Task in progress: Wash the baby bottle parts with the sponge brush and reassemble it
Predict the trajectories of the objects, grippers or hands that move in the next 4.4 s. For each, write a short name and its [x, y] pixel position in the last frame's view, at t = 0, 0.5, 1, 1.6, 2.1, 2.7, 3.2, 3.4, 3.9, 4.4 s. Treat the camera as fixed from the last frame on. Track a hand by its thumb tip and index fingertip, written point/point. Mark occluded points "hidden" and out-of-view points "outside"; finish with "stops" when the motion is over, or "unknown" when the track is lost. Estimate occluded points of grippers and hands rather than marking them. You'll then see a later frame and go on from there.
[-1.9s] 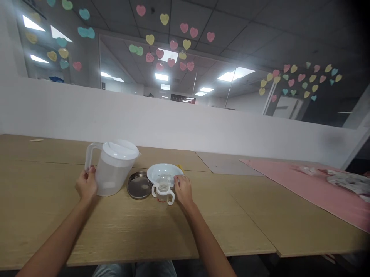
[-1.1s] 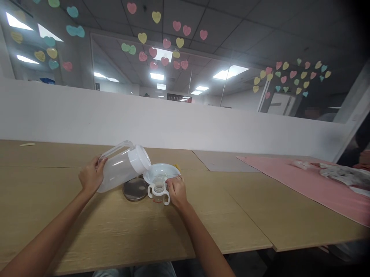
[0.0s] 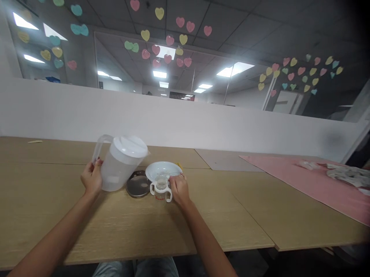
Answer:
yellow sponge brush with green handle: [180, 165] [180, 165] [180, 165] [186, 172] [195, 167] [173, 165] [165, 168] stops
clear straw with round disc: hidden hidden hidden hidden [158, 170] [155, 158] [151, 161] [153, 164] [148, 163] [149, 167]
right hand: [172, 176]/[168, 183] [176, 174]/[171, 180] [185, 181]/[185, 176] [185, 183]/[183, 178] [189, 179]/[190, 172] [179, 180]/[176, 171] [175, 183]/[170, 174] [175, 182]/[171, 174] [175, 178]/[172, 176] [175, 174]/[174, 178]

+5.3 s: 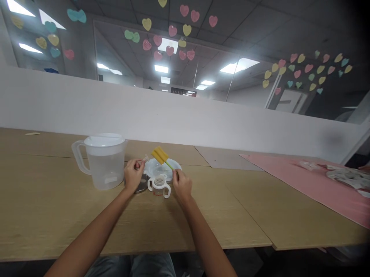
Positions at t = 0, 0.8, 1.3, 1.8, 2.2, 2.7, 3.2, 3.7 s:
yellow sponge brush with green handle: [166, 162] [167, 163] [168, 162] [170, 162] [162, 170] stops
clear straw with round disc: [144, 159] [138, 179] hidden hidden hidden hidden hidden hidden
clear plastic bottle cap: hidden hidden [154, 164] [148, 159] [144, 163] [148, 165] [149, 163] [143, 164]
left hand: [144, 161]/[143, 161] [141, 167]/[141, 169] [155, 165]/[154, 164] [146, 159]/[147, 154] [139, 162]/[142, 155] [147, 168]/[149, 158] [149, 167]/[149, 159] [144, 165]/[142, 158]

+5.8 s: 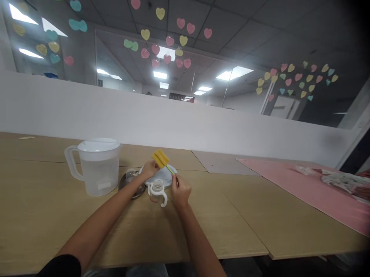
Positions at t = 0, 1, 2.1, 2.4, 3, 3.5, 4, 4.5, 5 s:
yellow sponge brush with green handle: [167, 167] [159, 173] [159, 175] [159, 174] [165, 168] stops
clear silicone nipple: hidden [141, 169] [138, 167] [137, 166] [138, 168] [136, 176] [131, 174] hidden hidden
left hand: [161, 164]/[161, 165] [139, 170]/[140, 164] [137, 169]/[137, 164] [136, 169]/[135, 163] [136, 171]/[139, 163] [134, 175]/[139, 173] [130, 173]/[135, 171] [128, 180]/[136, 176] [139, 175]/[144, 168]

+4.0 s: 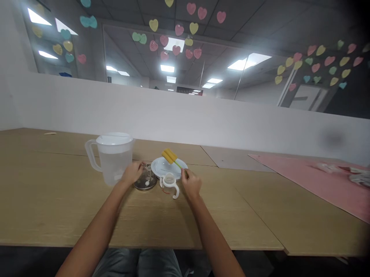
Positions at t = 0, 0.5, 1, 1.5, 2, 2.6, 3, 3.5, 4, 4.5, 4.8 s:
yellow sponge brush with green handle: [175, 162] [175, 163] [176, 162] [181, 161] [169, 168] [175, 164] [177, 162] [174, 163] stops
white screw collar ring: hidden hidden hidden hidden [153, 157] [149, 161] [144, 165] [145, 176] [144, 177] stops
left hand: [142, 166]/[147, 165] [141, 173]/[148, 169] [151, 169]/[155, 163] unknown

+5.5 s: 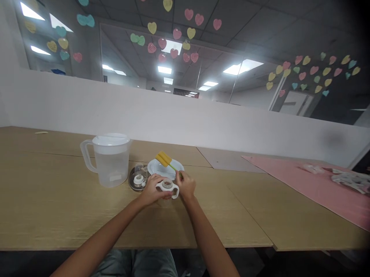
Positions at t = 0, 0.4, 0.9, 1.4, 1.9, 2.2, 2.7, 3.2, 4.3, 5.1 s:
yellow sponge brush with green handle: [170, 165] [172, 164] [182, 170] [172, 168] [202, 173] [193, 183] hidden hidden [194, 187] [194, 187]
clear baby bottle with white handles: [166, 190] [166, 190] [156, 163] [161, 165] [156, 153] [162, 156] [165, 192] stops
clear straw with round disc: hidden hidden hidden hidden hidden hidden hidden hidden [143, 174] [157, 153]
left hand: [171, 193]/[169, 181] [172, 197]/[170, 185] [168, 170]/[166, 157] [169, 172]/[173, 162] [161, 155]/[166, 157] [167, 158]/[164, 149] [172, 195]/[170, 175] [147, 170]/[149, 172] [146, 175]/[146, 174] [152, 160]/[153, 156]
right hand: [178, 171]/[177, 175] [179, 170]/[178, 174] [195, 179]/[195, 184] [179, 171]/[183, 177] [209, 178]/[209, 184] [197, 189]/[198, 191] [179, 170]/[183, 170] [174, 172]/[175, 171] [174, 164]/[171, 169] [183, 165]/[179, 168]

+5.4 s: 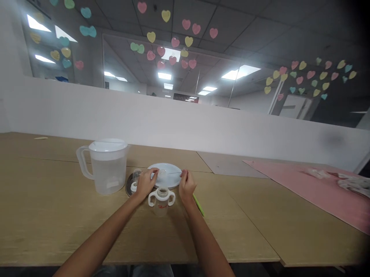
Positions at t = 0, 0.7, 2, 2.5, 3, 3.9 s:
clear straw with round disc: [157, 172] [157, 180] [158, 179] [159, 179] [158, 181] [160, 178]
thin wire straw brush: [173, 175] [162, 186] [160, 184] [159, 183] [159, 183] [168, 182]
left hand: [157, 172]/[159, 170] [156, 178]/[158, 179] [158, 178]/[161, 178] [159, 178]/[162, 177] [158, 178]/[162, 178] [162, 178]/[165, 178]
right hand: [185, 171]/[180, 173] [166, 198]/[162, 195] [163, 189]/[160, 190] [162, 186]/[159, 186] [163, 179]/[160, 185] [163, 175]/[160, 175]

